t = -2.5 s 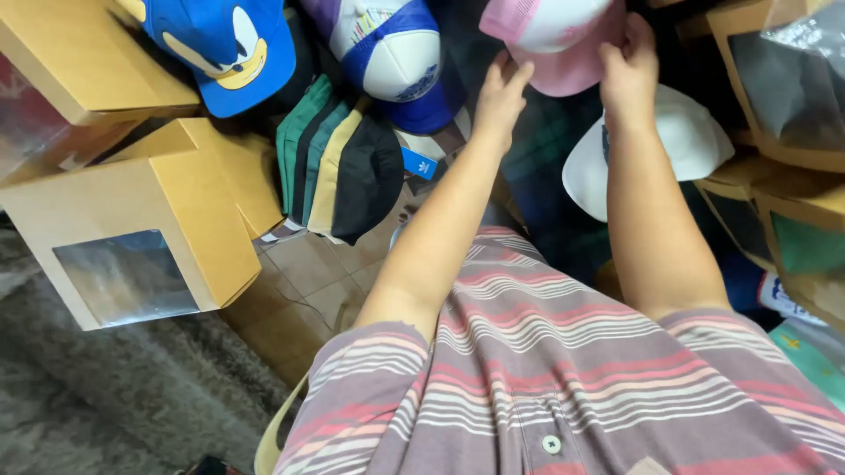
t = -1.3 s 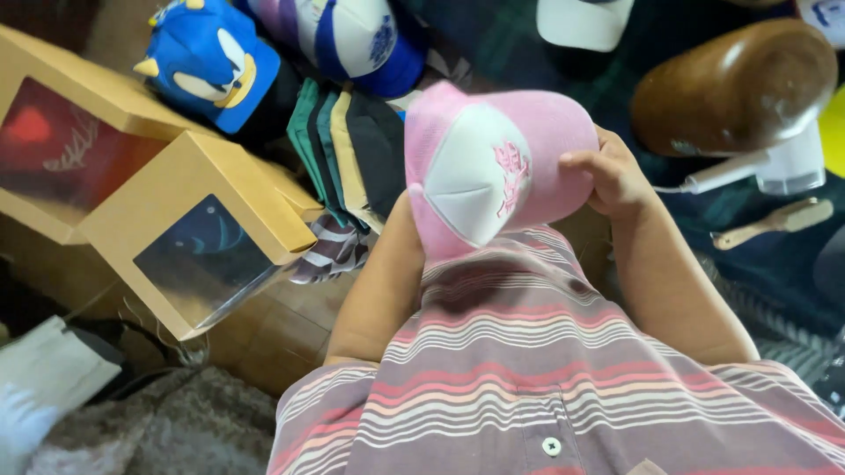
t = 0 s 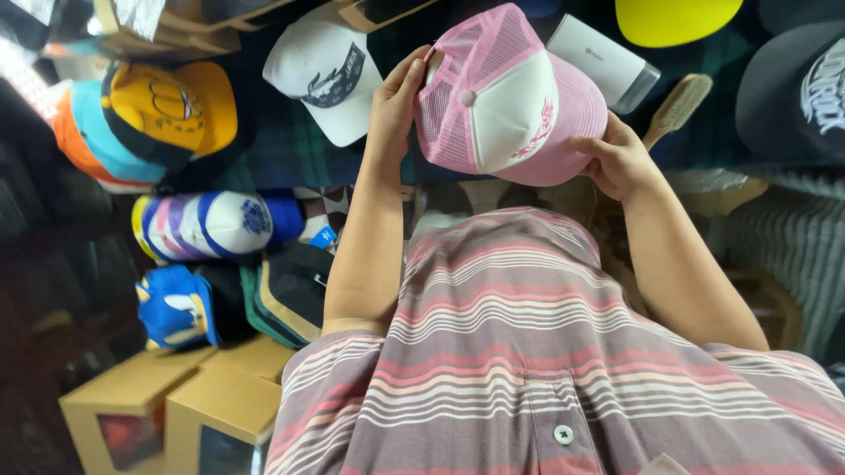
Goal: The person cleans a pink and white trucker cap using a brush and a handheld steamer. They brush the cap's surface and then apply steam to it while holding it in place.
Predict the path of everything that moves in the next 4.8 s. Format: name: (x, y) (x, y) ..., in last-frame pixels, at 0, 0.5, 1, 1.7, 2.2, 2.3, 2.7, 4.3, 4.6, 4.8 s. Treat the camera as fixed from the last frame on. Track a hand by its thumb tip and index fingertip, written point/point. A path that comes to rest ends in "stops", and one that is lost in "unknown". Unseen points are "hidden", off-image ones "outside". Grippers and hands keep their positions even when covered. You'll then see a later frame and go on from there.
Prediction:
pink and white trucker cap: (508, 99) (487, 119) (490, 113) (476, 96) (481, 112) (481, 111) (489, 110) (498, 132) (472, 128) (502, 112)
wooden brush: (673, 111) (673, 111) (673, 111) (673, 111) (673, 111) (673, 111) (686, 106) (488, 124) (490, 99) (492, 76)
left hand: (421, 62)/(432, 51) (467, 33)/(481, 31) (486, 11)/(499, 23) (413, 69)/(437, 40) (410, 95)/(420, 67) (425, 124)/(416, 97) (429, 138)/(424, 113) (465, 192)/(467, 178) (461, 192)/(458, 173) (465, 187)/(460, 170)
right hand: (576, 137)/(570, 99) (508, 193)/(518, 177) (499, 189)/(542, 185) (505, 108)/(528, 70) (583, 120)/(589, 125) (561, 107)/(579, 116) (601, 107)/(604, 119) (550, 92)/(486, 115) unknown

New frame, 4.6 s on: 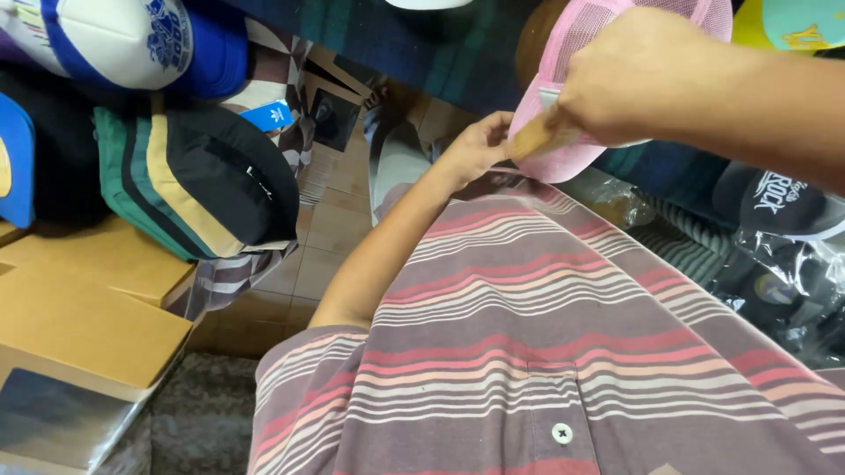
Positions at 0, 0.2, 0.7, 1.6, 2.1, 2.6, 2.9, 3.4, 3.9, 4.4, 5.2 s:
pink and white trucker cap: (581, 79) (620, 79) (613, 74) (662, 88) (671, 80) (679, 92) (677, 91) (667, 95) (586, 88) (590, 91) (619, 83)
wooden brush: (622, 56) (650, 35) outside outside (822, 28) (774, 128) (741, 143) (730, 140) (621, 160) (661, 221) (746, 81)
left hand: (528, 144)/(528, 119) (527, 139)/(527, 116) (527, 139)/(524, 117) (677, 56)/outside (677, 62)/(699, 1) (676, 76)/(706, 17) (674, 77)/(705, 14) (662, 84)/(697, 16) (519, 64)/(530, 88) (492, 60)/(526, 113) (536, 146)/(528, 121)

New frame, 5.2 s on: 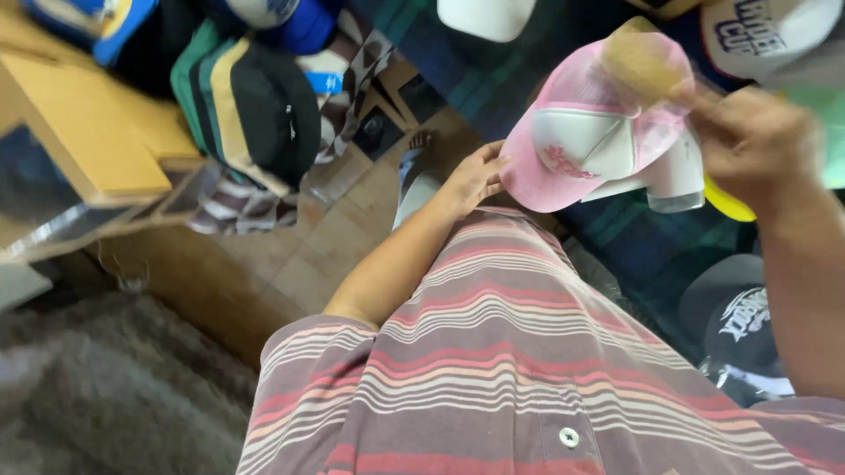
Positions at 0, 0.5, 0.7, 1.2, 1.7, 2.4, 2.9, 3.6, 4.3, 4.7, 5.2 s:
pink and white trucker cap: (594, 125) (596, 120) (600, 124) (596, 117) (594, 123) (591, 128) (594, 112) (596, 116) (598, 114) (614, 109) (597, 121)
wooden brush: (657, 74) (586, 67) (609, 68) (701, 85) (716, 95) (703, 65) (694, 44) (692, 76) (657, 70) (519, 97) (700, 52)
left hand: (511, 154)/(514, 140) (515, 177)/(510, 154) (523, 173)/(513, 151) (519, 171)/(508, 142) (521, 153)/(508, 135) (517, 161)/(510, 146) (516, 155)/(509, 148) (515, 160)/(506, 146) (528, 147)/(524, 125) (523, 152)/(518, 137) (520, 147)/(521, 135)
right hand: (695, 115)/(687, 88) (646, 93)/(608, 87) (663, 99)/(630, 90) (705, 146)/(715, 118) (695, 145)/(712, 119) (689, 97)/(680, 84) (720, 100)/(719, 65) (702, 137)/(716, 97) (695, 123)/(690, 84) (536, 100)/(552, 115) (710, 95)/(723, 75)

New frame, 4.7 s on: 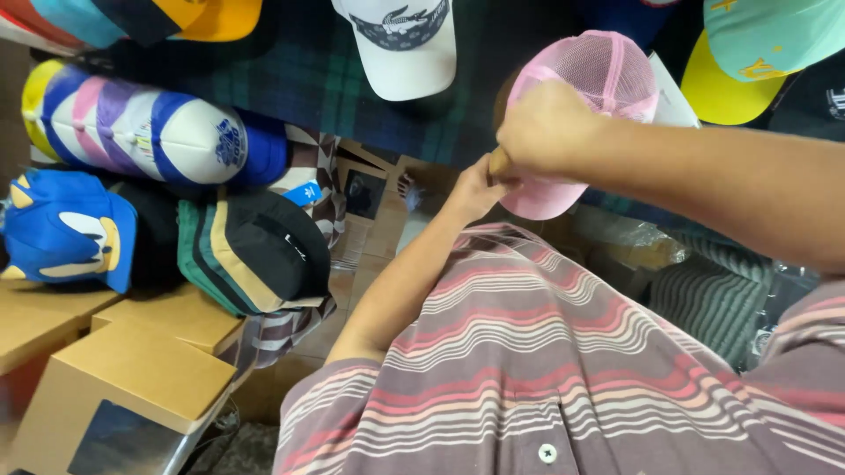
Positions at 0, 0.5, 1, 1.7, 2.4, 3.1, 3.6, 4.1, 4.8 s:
pink and white trucker cap: (584, 112) (574, 130) (571, 126) (565, 130) (553, 127) (548, 133) (533, 139) (551, 127) (533, 133)
wooden brush: (499, 162) (641, 34) (655, 134) (624, 191) (583, 205) (542, 227) (486, 228) (516, 220) (557, 206)
left hand: (520, 188)/(506, 172) (516, 186)/(509, 170) (537, 183)/(514, 148) (547, 191)/(525, 146) (524, 186)/(523, 168) (496, 152)/(518, 171) (484, 148)/(507, 188) (468, 113)/(505, 155) (488, 128)/(509, 149)
right hand: (516, 159)/(537, 163) (671, 71)/(673, 43) (639, 177)/(653, 156) (634, 223)/(636, 202) (581, 243)/(594, 221) (522, 257)/(548, 242) (491, 260)/(496, 240) (518, 252)/(516, 239) (528, 239)/(552, 223)

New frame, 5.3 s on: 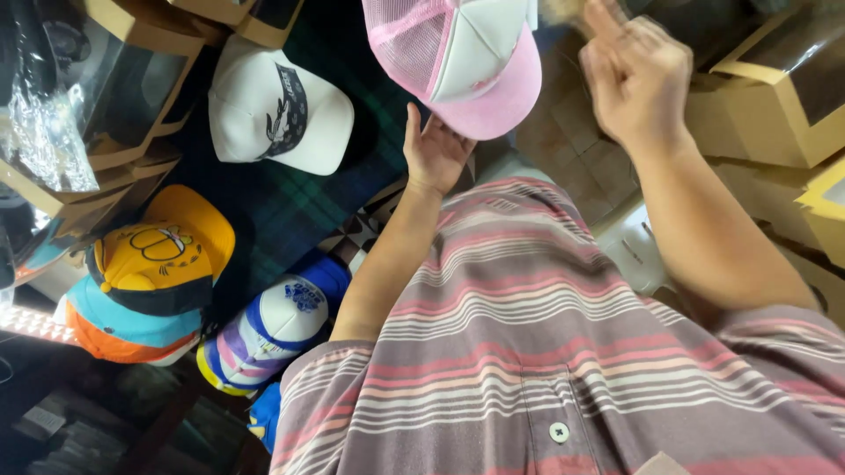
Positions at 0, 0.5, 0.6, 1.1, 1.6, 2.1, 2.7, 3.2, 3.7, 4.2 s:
pink and white trucker cap: (456, 55) (455, 37) (456, 32) (449, 2) (448, 20) (489, 13) (476, 15) (472, 11) (463, 18) outside
wooden brush: (568, 11) (470, 49) (453, 56) (377, 85) (553, 5) outside outside (454, 127) (602, 15) outside
left hand: (413, 101)/(452, 90) (459, 109)/(453, 113) (459, 106)/(456, 109) (455, 115)/(449, 115) (391, 80)/(372, 58) outside outside outside outside outside

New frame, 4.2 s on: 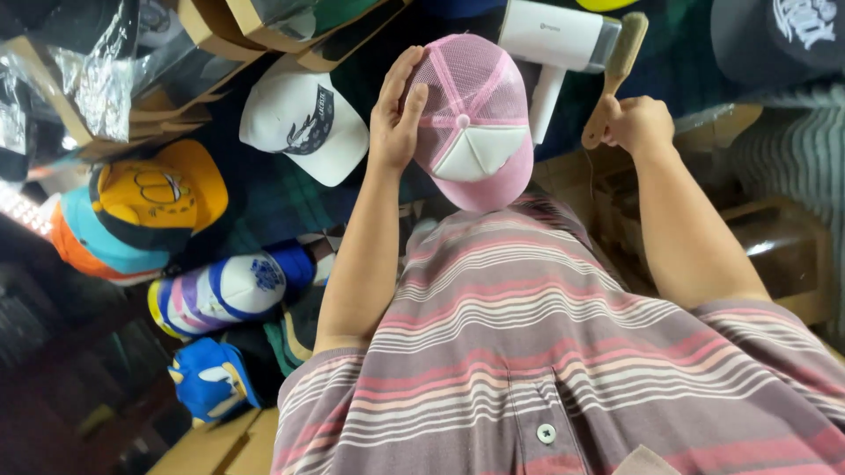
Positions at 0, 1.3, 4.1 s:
pink and white trucker cap: (471, 121) (462, 134) (469, 154)
wooden brush: (618, 73) (555, 140) (555, 140)
white handheld steamer: (554, 40) (534, 44) hidden
left hand: (421, 86)/(420, 53) (462, 147)/(401, 107) (435, 155)/(407, 115)
right hand: (610, 97)/(605, 125) (576, 99)/(569, 25) unknown

